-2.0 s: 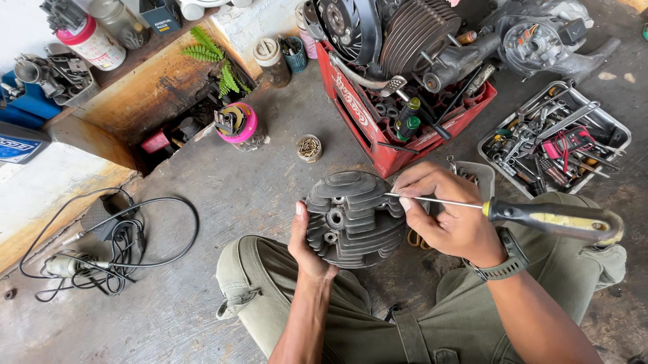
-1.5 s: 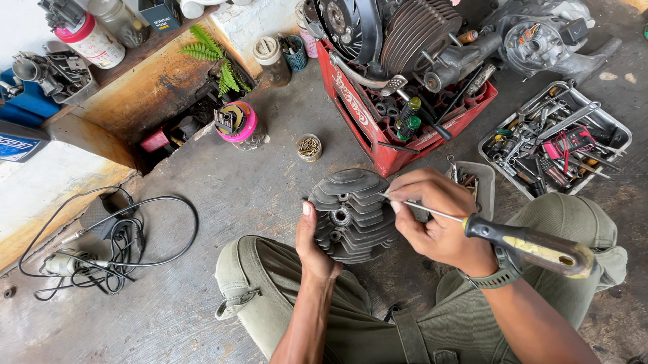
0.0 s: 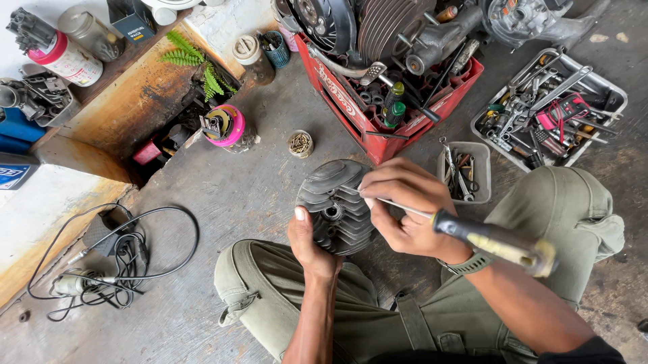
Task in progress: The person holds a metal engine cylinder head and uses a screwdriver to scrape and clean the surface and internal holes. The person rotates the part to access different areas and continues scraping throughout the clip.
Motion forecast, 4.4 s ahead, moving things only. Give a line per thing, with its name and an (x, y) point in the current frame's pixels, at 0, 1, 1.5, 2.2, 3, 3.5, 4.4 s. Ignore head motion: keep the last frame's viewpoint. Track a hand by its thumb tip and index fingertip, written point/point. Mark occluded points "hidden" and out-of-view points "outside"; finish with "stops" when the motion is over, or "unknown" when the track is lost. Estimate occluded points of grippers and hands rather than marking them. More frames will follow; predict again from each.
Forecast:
black and yellow screwdriver: (448, 223) (461, 205) (507, 206) (456, 234) (466, 209) (468, 208) (466, 213)
left hand: (302, 209)/(327, 202) (295, 204)/(327, 196) (282, 206)/(314, 197) (302, 215)/(324, 207) (292, 208)/(319, 203) (290, 209)/(317, 198) (285, 203)/(314, 180)
right hand: (373, 196)/(361, 197) (383, 185)/(375, 186) (404, 192)/(395, 190) (372, 206)/(364, 208) (379, 190)/(376, 195) (381, 197)/(373, 197) (376, 200)/(370, 202)

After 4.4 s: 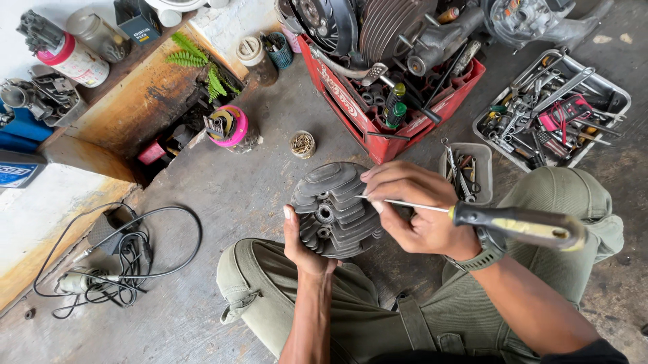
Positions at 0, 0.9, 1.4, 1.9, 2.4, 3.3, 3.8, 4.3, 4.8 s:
black and yellow screwdriver: (465, 213) (493, 238) (459, 225) (455, 238) (447, 241) (396, 295) (424, 266) (456, 223) (455, 211)
left hand: (287, 203)/(315, 181) (279, 203)/(307, 181) (289, 206)/(314, 195) (286, 205)/(313, 200) (286, 205)/(318, 198) (284, 206)/(312, 187) (295, 208)/(319, 201) (292, 205)/(322, 196) (287, 202)/(319, 189)
right hand: (376, 200)/(370, 201) (390, 216)/(382, 214) (372, 208)/(365, 211) (366, 212)/(362, 214) (362, 213)/(354, 214) (344, 230)/(337, 233) (354, 218)/(347, 221) (373, 198)/(368, 200) (371, 196)/(365, 198)

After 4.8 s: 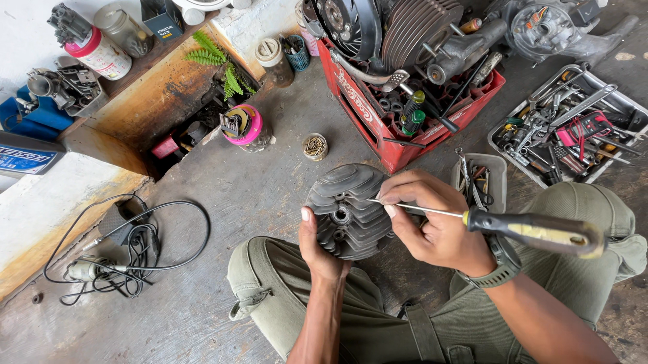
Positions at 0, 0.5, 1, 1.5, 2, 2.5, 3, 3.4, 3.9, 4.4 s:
black and yellow screwdriver: (479, 220) (511, 200) (489, 222) (487, 221) (481, 212) (472, 218) (464, 203) (473, 218) (474, 215) (490, 201)
left hand: (305, 202)/(337, 192) (303, 207)/(333, 187) (309, 210)/(335, 202) (309, 208)/(339, 207) (303, 209)/(333, 203) (302, 202)/(335, 187) (302, 199)/(331, 184) stops
right hand: (392, 201)/(386, 202) (422, 187)/(415, 184) (400, 199)/(396, 201) (398, 198)/(393, 200) (396, 191)/(392, 194) (393, 192)/(388, 195) (391, 187)/(389, 189) (388, 198)/(387, 203) (392, 195)/(392, 197) (408, 188)/(403, 187)

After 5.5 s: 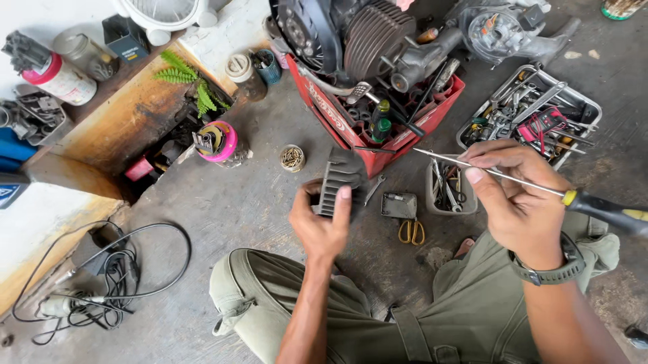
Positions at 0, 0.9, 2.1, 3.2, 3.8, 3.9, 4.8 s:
finned metal cylinder head: (341, 185) (368, 189) (391, 207) (384, 209) stops
black and yellow screwdriver: (574, 200) (614, 217) (539, 254) (531, 244) (544, 234) (538, 242) (542, 243)
left hand: (345, 188)/(329, 186) (317, 176)/(344, 162) (345, 194)/(375, 187) (343, 192)/(369, 187) (338, 192)/(369, 184) stops
right hand: (471, 169)/(477, 166) (504, 180)/(509, 174) (443, 216)/(445, 218) (436, 210)/(440, 216) (445, 212)/(448, 216) (439, 213)/(444, 217) (441, 214)/(445, 220)

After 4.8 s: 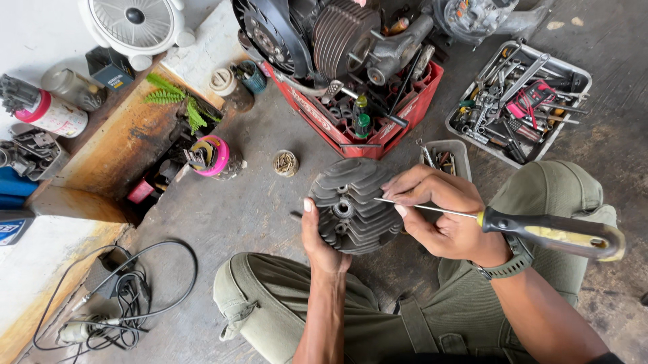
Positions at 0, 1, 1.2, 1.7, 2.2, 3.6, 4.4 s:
black and yellow screwdriver: (492, 220) (485, 218) (489, 213) (494, 210) (500, 205) (499, 219) (499, 196)
left hand: (305, 196)/(337, 181) (302, 193)/(334, 181) (300, 195)/(332, 180) (296, 196)/(329, 181) (294, 198)/(326, 182) (290, 203)/(315, 189) (290, 205)/(316, 190)
right hand: (398, 203)/(402, 209) (395, 204)/(399, 208) (399, 201)/(404, 204) (407, 198)/(409, 198) (410, 197)/(412, 197) (408, 202)/(414, 205) (405, 192)/(413, 195)

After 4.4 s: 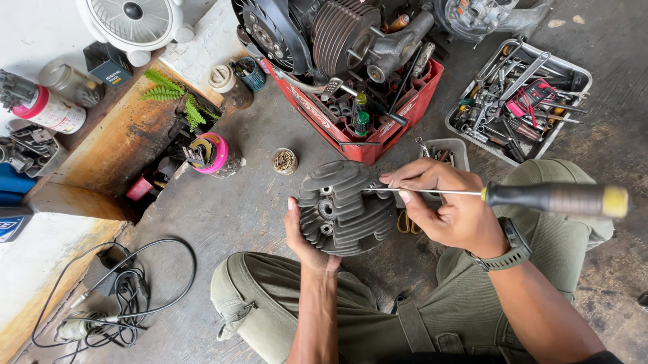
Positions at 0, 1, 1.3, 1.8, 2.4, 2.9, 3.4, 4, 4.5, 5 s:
black and yellow screwdriver: (495, 194) (486, 197) (482, 195) (478, 199) (511, 187) (468, 223) (513, 207) (457, 233) (465, 220) (463, 219)
right hand: (402, 190)/(410, 194) (398, 197)/(398, 200) (396, 197)/(396, 198) (388, 200)/(391, 204) (411, 200)/(411, 197) (384, 204)/(387, 207) (408, 202)/(407, 201) (374, 218)/(372, 220) (376, 216)/(378, 216) (379, 210)/(379, 213)

